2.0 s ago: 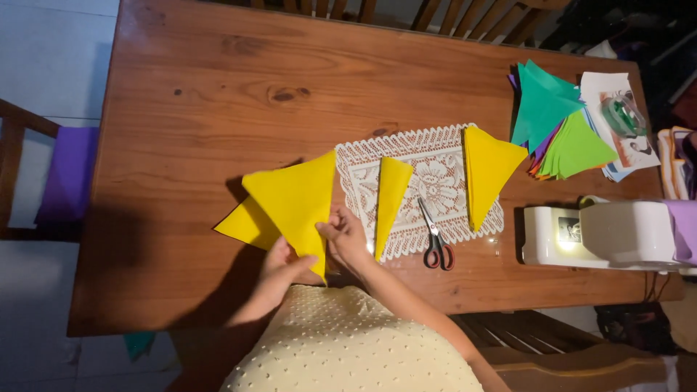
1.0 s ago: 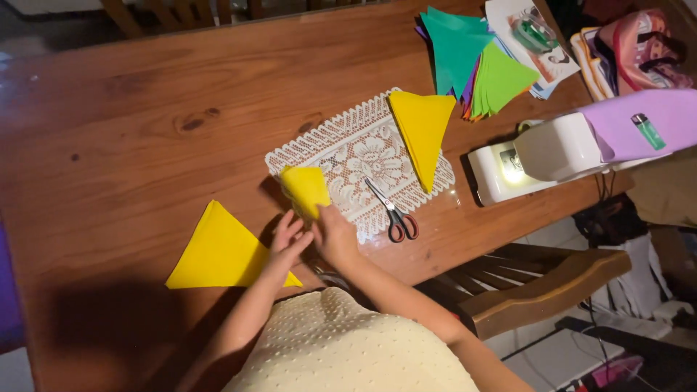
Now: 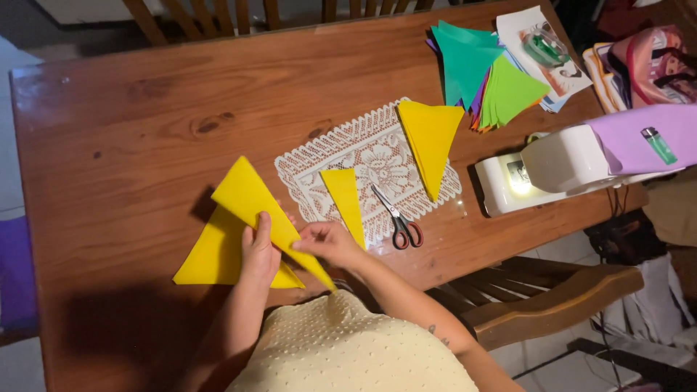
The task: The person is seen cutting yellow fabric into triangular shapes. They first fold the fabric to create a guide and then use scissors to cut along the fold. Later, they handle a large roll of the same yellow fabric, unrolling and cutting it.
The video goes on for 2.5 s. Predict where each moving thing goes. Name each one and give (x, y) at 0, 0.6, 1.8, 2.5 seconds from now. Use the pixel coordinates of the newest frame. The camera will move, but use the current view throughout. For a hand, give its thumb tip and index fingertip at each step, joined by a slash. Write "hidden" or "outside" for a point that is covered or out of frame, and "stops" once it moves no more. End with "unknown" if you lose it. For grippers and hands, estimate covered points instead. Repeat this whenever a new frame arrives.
yellow fabric triangle: (262, 212) (268, 240) (228, 253) (221, 248)
left hand: (267, 209)/(272, 206) (248, 237)/(248, 252) (194, 263)/(203, 241) (257, 255)/(258, 241)
right hand: (293, 248)/(297, 243) (311, 247)/(313, 246) (285, 282)/(294, 285) (341, 220)/(357, 216)

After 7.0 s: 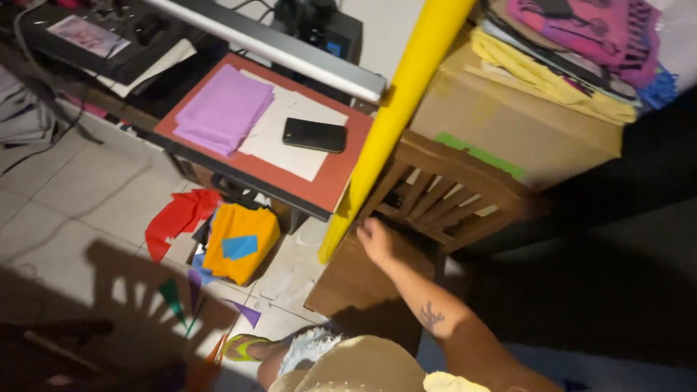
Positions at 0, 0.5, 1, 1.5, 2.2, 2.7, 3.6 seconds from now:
large roll of yellow fabric: (399, 103) (427, 105) (434, 104) (418, 102) hidden hidden outside
right hand: (356, 229)/(363, 223) (406, 128)/(440, 119) (402, 138)/(431, 134) (386, 174)/(408, 159) outside outside outside

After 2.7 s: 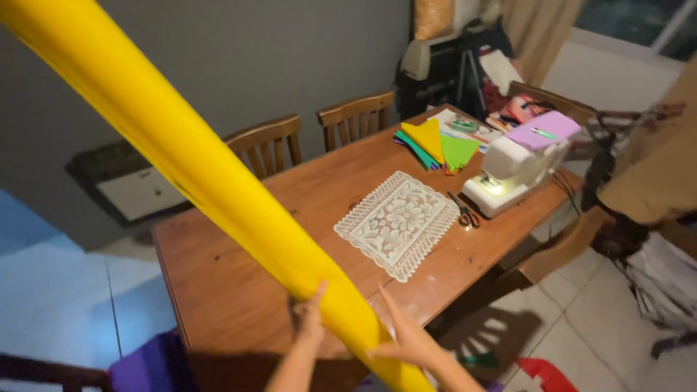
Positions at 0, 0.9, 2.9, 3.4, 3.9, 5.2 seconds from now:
black and red handled scissors: (464, 211) (464, 211) (467, 203) (443, 245) outside outside
large roll of yellow fabric: (234, 212) (263, 266) hidden hidden (344, 326) (374, 346)
left hand: (327, 286)/(309, 280) (325, 315)/(296, 313) unknown
right hand: (368, 356)/(379, 287) (354, 367)/(363, 330) (461, 219)/(467, 221) (447, 257)/(447, 257) outside outside

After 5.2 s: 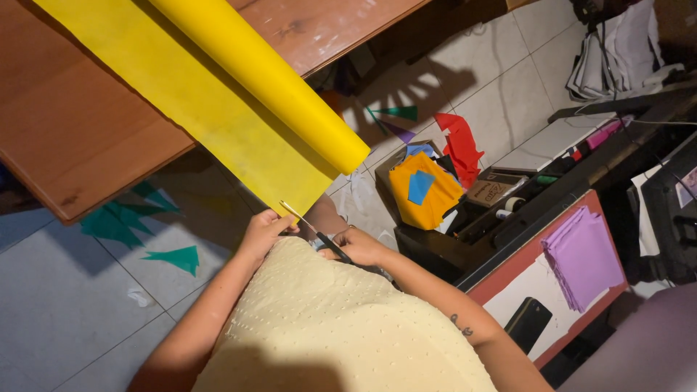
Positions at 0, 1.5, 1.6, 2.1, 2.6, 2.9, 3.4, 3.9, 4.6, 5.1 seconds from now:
black and red handled scissors: (322, 236) (323, 241) (321, 240) (312, 234) (302, 227) (300, 225) (285, 214) (273, 204) (274, 202) (261, 188)
large roll of yellow fabric: (261, 76) (266, 80) (265, 79) (262, 78) (259, 77) (258, 76) (249, 67) (238, 59) (219, 34) (208, 34)
left hand: (292, 216)/(292, 218) (293, 218)/(292, 221) (292, 218)/(291, 221) (292, 220)/(290, 225) (292, 222)/(290, 226) (292, 223)/(291, 226) (286, 228)/(288, 226) (280, 232)/(278, 232) (239, 171)/(239, 175) (241, 179)/(241, 183)
right hand: (321, 255)/(339, 260) (327, 259)/(343, 262) (327, 257)/(342, 260) (317, 253)/(335, 257) (301, 247)/(326, 251) (298, 246)/(323, 249) (284, 237)/(304, 241) (275, 224)/(291, 231) (271, 225)/(293, 231) (253, 208)/(278, 213)

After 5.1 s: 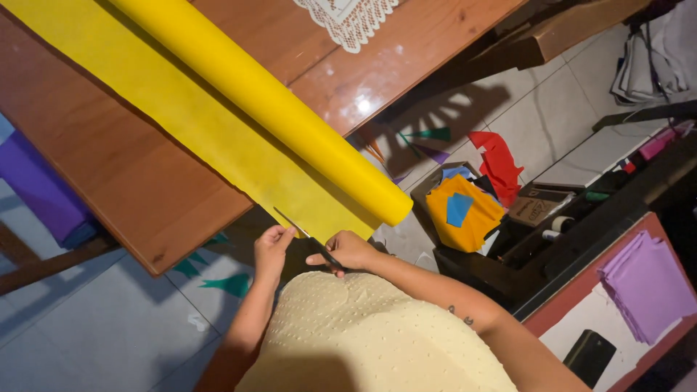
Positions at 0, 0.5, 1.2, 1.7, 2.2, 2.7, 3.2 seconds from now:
black and red handled scissors: (315, 244) (310, 240) (294, 222) (283, 212) (268, 200) (256, 188) (256, 186)
large roll of yellow fabric: (261, 107) (262, 108) (259, 103) (258, 100) (254, 97) (249, 90) (228, 70)
left hand: (292, 229)/(292, 232) (293, 230)/(292, 233) (294, 233)/(294, 233) (292, 239)/(292, 237) (298, 234)/(301, 231) (293, 236)/(295, 233) (218, 166)/(223, 172)
right hand: (308, 264)/(330, 266) (307, 261)/(329, 264) (294, 245)/(312, 249) (290, 234)/(300, 237) (264, 221)/(288, 224) (254, 209)/(276, 212) (249, 206)/(274, 208)

